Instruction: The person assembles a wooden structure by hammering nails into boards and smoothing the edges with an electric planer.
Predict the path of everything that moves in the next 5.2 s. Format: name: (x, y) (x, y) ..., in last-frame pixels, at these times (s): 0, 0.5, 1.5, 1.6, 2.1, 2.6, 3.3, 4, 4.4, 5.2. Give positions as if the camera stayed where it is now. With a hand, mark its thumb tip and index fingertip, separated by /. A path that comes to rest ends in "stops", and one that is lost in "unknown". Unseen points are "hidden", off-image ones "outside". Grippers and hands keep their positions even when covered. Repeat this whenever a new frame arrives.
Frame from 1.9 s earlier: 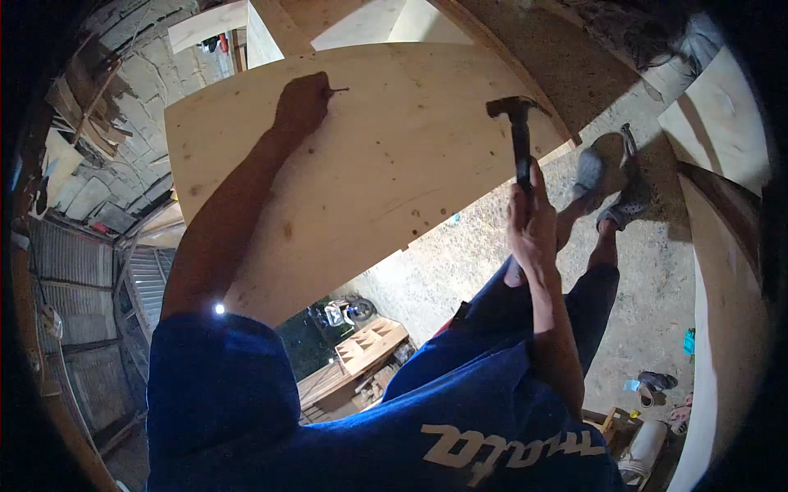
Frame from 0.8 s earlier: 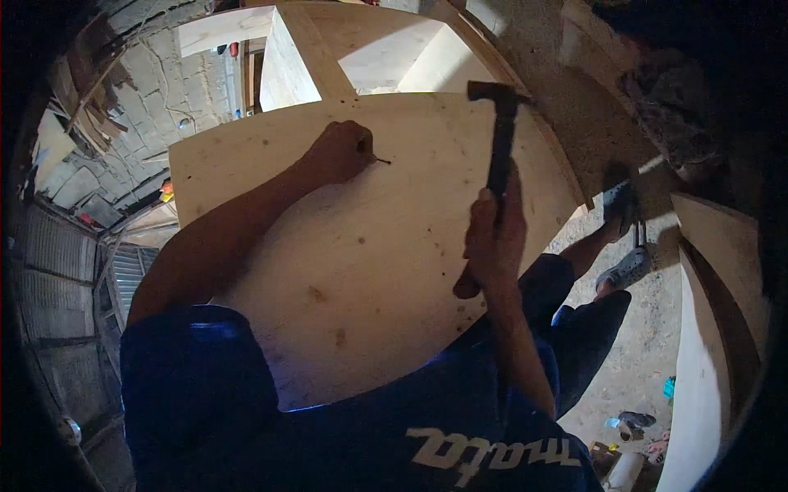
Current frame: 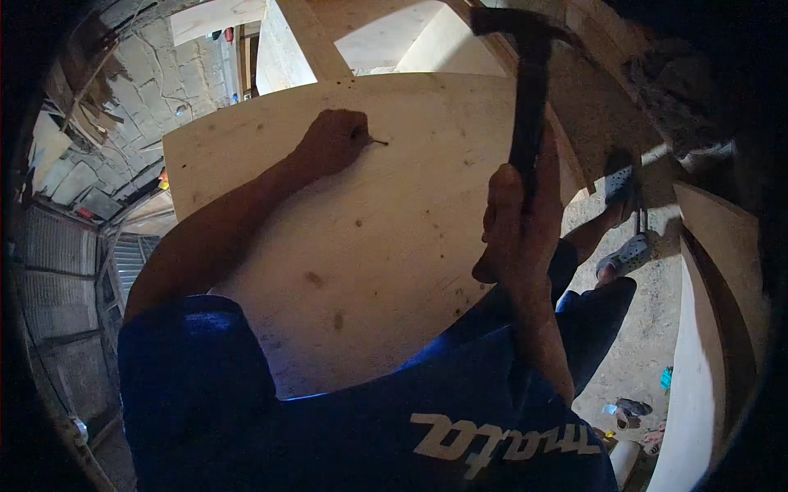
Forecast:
claw hammer: (527, 117) (522, 128) (390, 102) (396, 85) (427, 87) (443, 58) (460, 70) (424, 78) (549, 153) (657, 276)
long metal nail: (378, 141) (392, 153) (340, 84) (332, 90) (334, 81) (347, 85) (347, 94) (351, 85) (326, 107) (254, 188)
left hand: (364, 136)/(359, 136) (372, 140)/(367, 138) (327, 87)/(319, 88) (320, 91)/(312, 93) (324, 84)/(317, 87) (338, 88)/(328, 88) (333, 87)/(327, 88) (334, 88)/(326, 87) (360, 87)/(361, 78) (237, 194)/(231, 186)
right hand: (508, 166)/(534, 121) (511, 171)/(535, 132) (407, 112)/(420, 90) (396, 112)/(404, 87) (419, 110)/(433, 85) (441, 80)/(454, 51) (453, 94)/(468, 69) (431, 104)/(445, 80) (547, 183)/(559, 159) (640, 375)/(653, 364)

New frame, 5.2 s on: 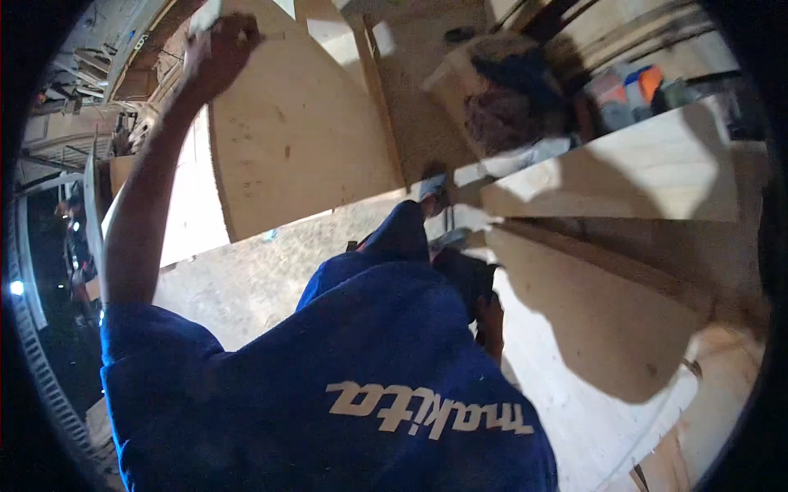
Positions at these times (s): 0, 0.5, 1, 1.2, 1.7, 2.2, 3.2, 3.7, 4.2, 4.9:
claw hammer: (479, 196) (521, 246) (498, 66) (471, 23) outside outside outside outside outside outside
long metal nail: (272, 36) (290, 38) (280, 33) (285, 26) (251, 6) outside outside outside outside outside
left hand: (259, 31)/(251, 26) (275, 43)/(267, 41) (271, 45)/(264, 39) (272, 39)/(266, 33) (241, 17)/(231, 9) outside outside outside outside outside
right hand: (478, 294)/(485, 290) (516, 257)/(523, 246) (495, 82)/(501, 80) (472, 31)/(478, 33) outside outside outside outside outside outside

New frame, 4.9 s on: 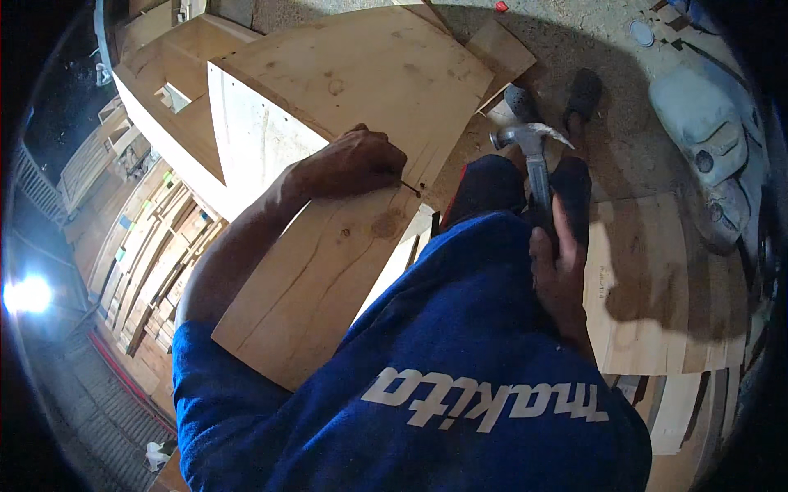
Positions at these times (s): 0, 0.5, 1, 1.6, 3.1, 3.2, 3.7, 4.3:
claw hammer: (539, 194) (676, 246) (518, 202) (587, 189) (513, 93) (512, 94) (500, 79) (426, 33)
long metal nail: (409, 187) (413, 186) (413, 185) (415, 179) (304, 90) (292, 80) (255, 72) (234, 57)
left hand: (394, 178)/(386, 175) (401, 180)/(389, 174) (398, 178)/(394, 172) (401, 171)/(393, 165) (289, 98)/(287, 97) (280, 87)/(275, 88) (247, 84)/(244, 84) (238, 68)/(236, 71)
right hand: (542, 229)/(553, 201) (658, 248)/(660, 213) (530, 248)/(558, 221) (582, 233)/(595, 196) (523, 125)/(529, 92) (521, 128)/(527, 93) (504, 113)/(512, 85) (438, 58)/(440, 28)

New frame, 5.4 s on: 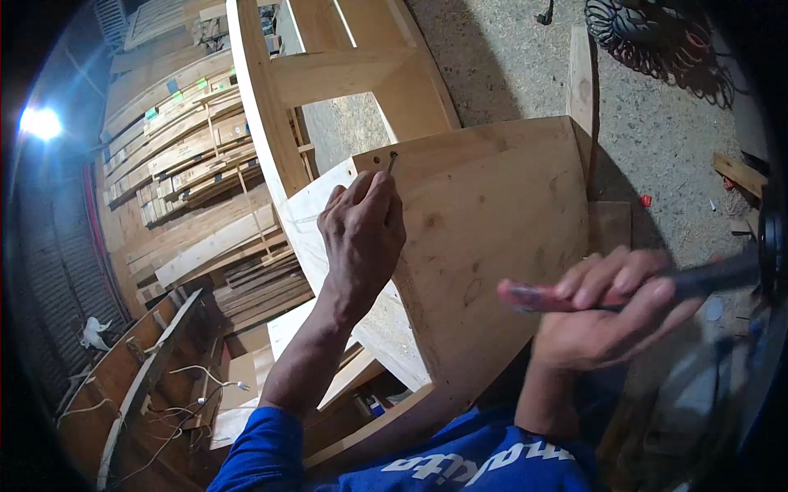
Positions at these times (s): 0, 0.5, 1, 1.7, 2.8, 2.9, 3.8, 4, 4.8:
claw hammer: (683, 283) (450, 203) (536, 205) (646, 237) (582, 255) (579, 259) (730, 334) hidden hidden
long metal nail: (390, 164) (389, 165) (373, 175) (375, 171) (341, 162) (345, 163) (387, 147) (382, 143) hidden
left hand: (388, 193)/(386, 197) (389, 191)/(386, 195) (376, 193)/(375, 200) (383, 190)/(382, 206) (340, 185)/(337, 184) (342, 186)/(341, 183) (383, 169)/(380, 160) (417, 181)/(403, 169) outside
right hand: (664, 279)/(671, 223) (481, 244)/(509, 200) (519, 245)/(547, 201) (562, 252)/(569, 199) (571, 285)/(586, 262) (568, 291)/(584, 266) (695, 373)/(719, 357) (721, 297)/(735, 301) unknown

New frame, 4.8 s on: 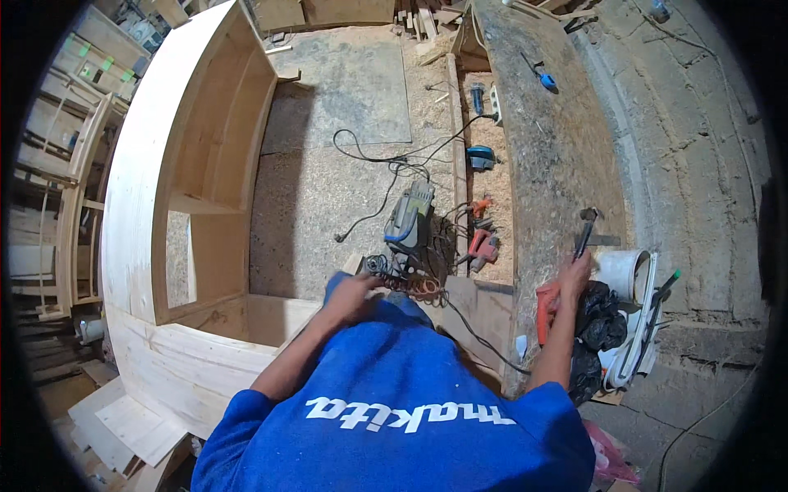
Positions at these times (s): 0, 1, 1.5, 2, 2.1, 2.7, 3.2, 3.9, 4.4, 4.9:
blue electric planer: (480, 157) (480, 157) (480, 157) (491, 157) (478, 171) (480, 130) (374, 58) outside outside outside
left hand: (380, 297)/(379, 286) (256, 96)/(258, 103) (285, 175)/(280, 181) (303, 183)/(295, 190) (300, 181)/(291, 187) (301, 137)/(295, 146) (289, 63)/(287, 63) (230, 6)/(229, 10) (186, 34)/(183, 37) (188, 34)/(186, 34)
right hand: (570, 254)/(579, 253) (453, 178)/(458, 170) (444, 135)/(445, 139) (488, 171)/(492, 174) (489, 175)/(487, 179) (501, 127)/(500, 134) (392, 63)/(394, 67) outside outside outside

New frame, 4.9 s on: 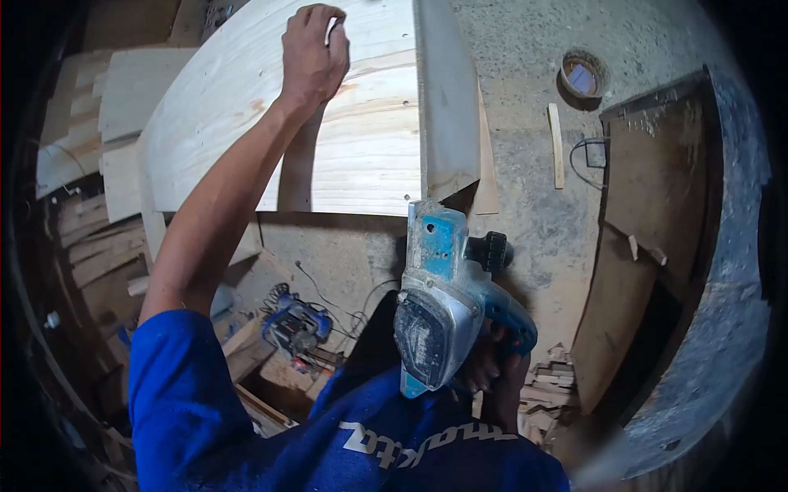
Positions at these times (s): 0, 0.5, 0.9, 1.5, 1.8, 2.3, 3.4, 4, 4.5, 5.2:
blue electric planer: (449, 301) (486, 246) (510, 159) (494, 78) (564, 248) (517, 364) (494, 271) (514, 186) (504, 55) (512, 135)
left hand: (338, 29)/(342, 15) (337, 32)/(341, 18) (343, 31)/(347, 14) (344, 34)/(350, 17) (341, 34)/(346, 18) (563, 330)/(566, 311) (324, 19)/(323, 9) (321, 29)/(326, 12) (325, 42)/(333, 15) (320, 30)/(327, 13)
right hand: (522, 357)/(491, 332) (570, 279)/(530, 254) (595, 179)/(541, 150) (558, 57)/(528, 52) (558, 258)/(576, 252) (520, 378)/(535, 369) (572, 300)/(534, 290) (593, 199)/(549, 188) (584, 52)/(540, 58) (594, 143)/(551, 136)

